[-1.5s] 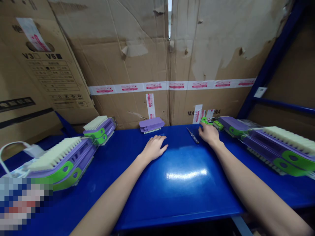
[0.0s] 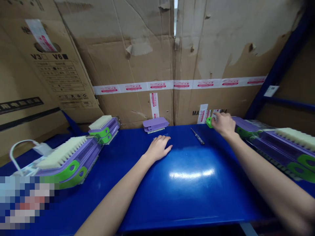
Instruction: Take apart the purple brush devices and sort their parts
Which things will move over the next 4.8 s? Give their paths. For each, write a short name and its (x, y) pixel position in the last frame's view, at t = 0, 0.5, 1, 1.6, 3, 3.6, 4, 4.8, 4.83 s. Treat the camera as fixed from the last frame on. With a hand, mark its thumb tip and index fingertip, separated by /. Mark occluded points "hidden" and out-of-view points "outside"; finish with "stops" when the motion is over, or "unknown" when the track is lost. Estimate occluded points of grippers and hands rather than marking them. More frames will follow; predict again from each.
purple brush body without handle: (156, 125) (156, 125) (156, 125) (156, 125) (156, 125) (158, 119) (164, 122) (234, 113) (235, 113)
purple brush with white bristles: (243, 126) (239, 126) (225, 125) (205, 123) (180, 141) (181, 141) (181, 141) (181, 138) (181, 138)
clear plastic cap: hidden hidden hidden (191, 115) (165, 135) (165, 135) hidden hidden hidden
green U-shaped handle clip: (244, 134) (241, 133) (231, 132) (215, 132) (191, 152) (191, 151) (191, 151) (189, 146) (189, 146)
left hand: (171, 146)/(170, 139) (171, 145)/(169, 139) (171, 145)/(169, 139) (167, 140)/(166, 134) (151, 133)/(151, 128) (153, 130)/(155, 125) (159, 132)/(161, 125) (177, 148)/(174, 134) (177, 148)/(174, 133)
right hand: (214, 117)/(214, 115) (228, 118)/(239, 118) unknown

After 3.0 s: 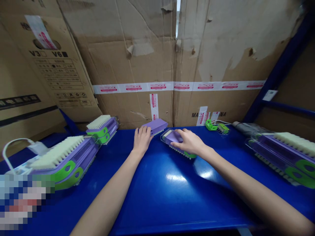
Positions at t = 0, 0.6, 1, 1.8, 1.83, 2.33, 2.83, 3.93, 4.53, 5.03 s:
purple brush body without handle: (156, 127) (158, 120) (163, 123) (234, 116) (234, 116) (237, 124) (235, 126) (237, 128) stops
purple brush with white bristles: (180, 143) (181, 144) (181, 144) (181, 140) (181, 140) (179, 140) (178, 139) (175, 139) (166, 139) (167, 134)
clear plastic cap: (164, 136) (164, 136) hidden hidden hidden (162, 134) (161, 134) (161, 133) (175, 130) (179, 132)
small cream roller: (168, 133) hidden hidden hidden hidden (164, 132) (164, 132) (164, 131) (173, 128) (176, 128)
green U-shaped handle clip: (190, 155) (191, 154) (191, 154) (189, 149) (189, 149) (188, 148) (188, 148) (186, 147) (161, 149) (159, 141)
left hand: (150, 134)/(150, 130) (153, 131)/(155, 126) (158, 134)/(161, 127) (176, 150)/(174, 135) (176, 150)/(173, 135) (159, 131)/(156, 129) (153, 127)/(154, 130) (162, 134)/(159, 130) (156, 132)/(156, 130) (165, 141)/(162, 131)
right hand: (172, 143)/(175, 133) (171, 128)/(171, 112) (168, 132)/(163, 114) (225, 114)/(239, 112) (226, 114)/(240, 113) (230, 120)/(243, 119) (228, 123)/(240, 122) (180, 134)/(180, 128) (184, 132)/(183, 127) (180, 138)/(181, 127)

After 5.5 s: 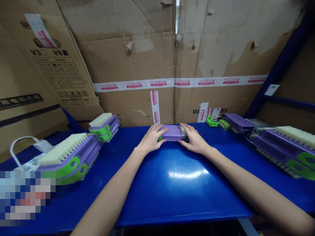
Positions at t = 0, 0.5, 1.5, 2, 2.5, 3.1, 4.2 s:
purple brush with white bristles: (170, 133) (170, 135) (169, 136) (164, 135) (162, 134) stops
small cream roller: (182, 131) (182, 134) (181, 137) (176, 135) (175, 134) stops
green U-shaped handle clip: (160, 138) hidden hidden hidden hidden (145, 131) (147, 130)
left hand: (165, 140)/(167, 129) (171, 143)/(170, 128) (171, 145)/(170, 127) (168, 144)/(165, 125) (169, 139)/(163, 126) (166, 137)/(163, 127) (168, 138)/(170, 127)
right hand: (179, 140)/(179, 123) (179, 142)/(176, 125) (179, 143)/(174, 128) (180, 141)/(181, 125) (183, 137)/(185, 125) (200, 138)/(198, 134) (197, 125)/(191, 126)

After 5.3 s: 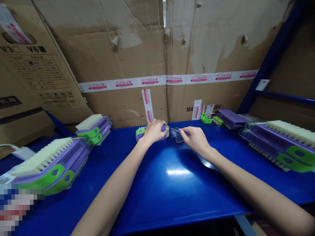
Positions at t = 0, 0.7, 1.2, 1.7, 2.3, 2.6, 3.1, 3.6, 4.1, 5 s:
purple brush with white bristles: (152, 134) (151, 134) (150, 135) (148, 135) (148, 134) (153, 134) (149, 133) (150, 134) (150, 133) (161, 136)
small screwdriver: (180, 130) (179, 133) (186, 128) (188, 133) hidden hidden hidden (187, 134) (187, 134) hidden
clear plastic cap: (177, 136) (177, 136) (177, 136) (177, 136) (178, 137) (176, 136) (174, 135) (192, 126) (200, 130) (201, 131)
small cream roller: (167, 132) (167, 133) (167, 131) (169, 127) (179, 128) (175, 134) (172, 135) (190, 124) (199, 129) (201, 131)
left hand: (168, 129)/(166, 126) (168, 129)/(166, 127) (170, 129)/(167, 127) (172, 128)/(170, 124) (175, 128)/(173, 124) (156, 132)/(152, 127) (151, 132)/(147, 127) (151, 132)/(147, 127) (151, 132)/(147, 127) (162, 143)/(159, 135)
right hand: (180, 130)/(179, 134) (179, 132)/(179, 142) (188, 125)/(189, 134) (190, 129)/(191, 131) (177, 132)/(180, 119) (177, 133)/(178, 134) (174, 138)/(174, 138) (192, 125)/(190, 126) (199, 125)/(201, 128) (171, 142)/(173, 125)

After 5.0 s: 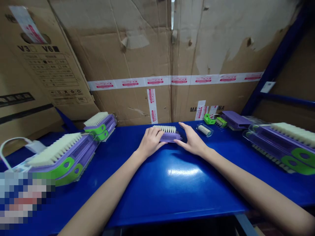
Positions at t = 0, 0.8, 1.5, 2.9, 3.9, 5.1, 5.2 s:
purple brush with white bristles: (166, 134) (171, 137) (171, 136) (173, 134) (170, 137) stops
green U-shaped handle clip: hidden hidden (156, 140) (147, 137) stops
long metal spring: hidden hidden hidden (154, 132) (148, 121) (169, 130) (169, 130)
small green spring plunger: hidden hidden hidden hidden (160, 119) (181, 130) (183, 129)
left hand: (167, 142)/(164, 134) (164, 148)/(162, 126) (163, 147)/(162, 127) (151, 133)/(151, 132) (136, 121)/(134, 123) (162, 129)/(159, 127) (160, 128)/(158, 128)
right hand: (175, 141)/(178, 124) (179, 146)/(175, 126) (181, 143)/(176, 124) (182, 141)/(179, 121) (175, 145)/(176, 124) (179, 135)/(182, 118) (180, 134)/(183, 119)

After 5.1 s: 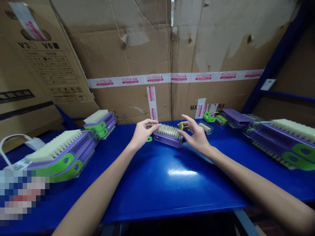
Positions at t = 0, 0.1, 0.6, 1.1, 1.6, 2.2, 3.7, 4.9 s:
long metal spring: (168, 126) (169, 126) (166, 129) (141, 121) (142, 122) (143, 124) stops
small green spring plunger: (181, 126) (182, 125) (196, 121) (205, 118) (207, 122) (206, 124) hidden hidden
left hand: (162, 125)/(159, 124) (160, 124)/(158, 125) (155, 121)/(154, 129) (133, 118)/(133, 124) (135, 118)/(134, 125) stops
right hand: (179, 131)/(182, 114) (180, 130)/(183, 115) (183, 137)/(177, 135) (200, 121)/(203, 115) (201, 124)/(203, 125) (202, 126)/(204, 125) (228, 123)/(232, 123) (226, 125)/(225, 125)

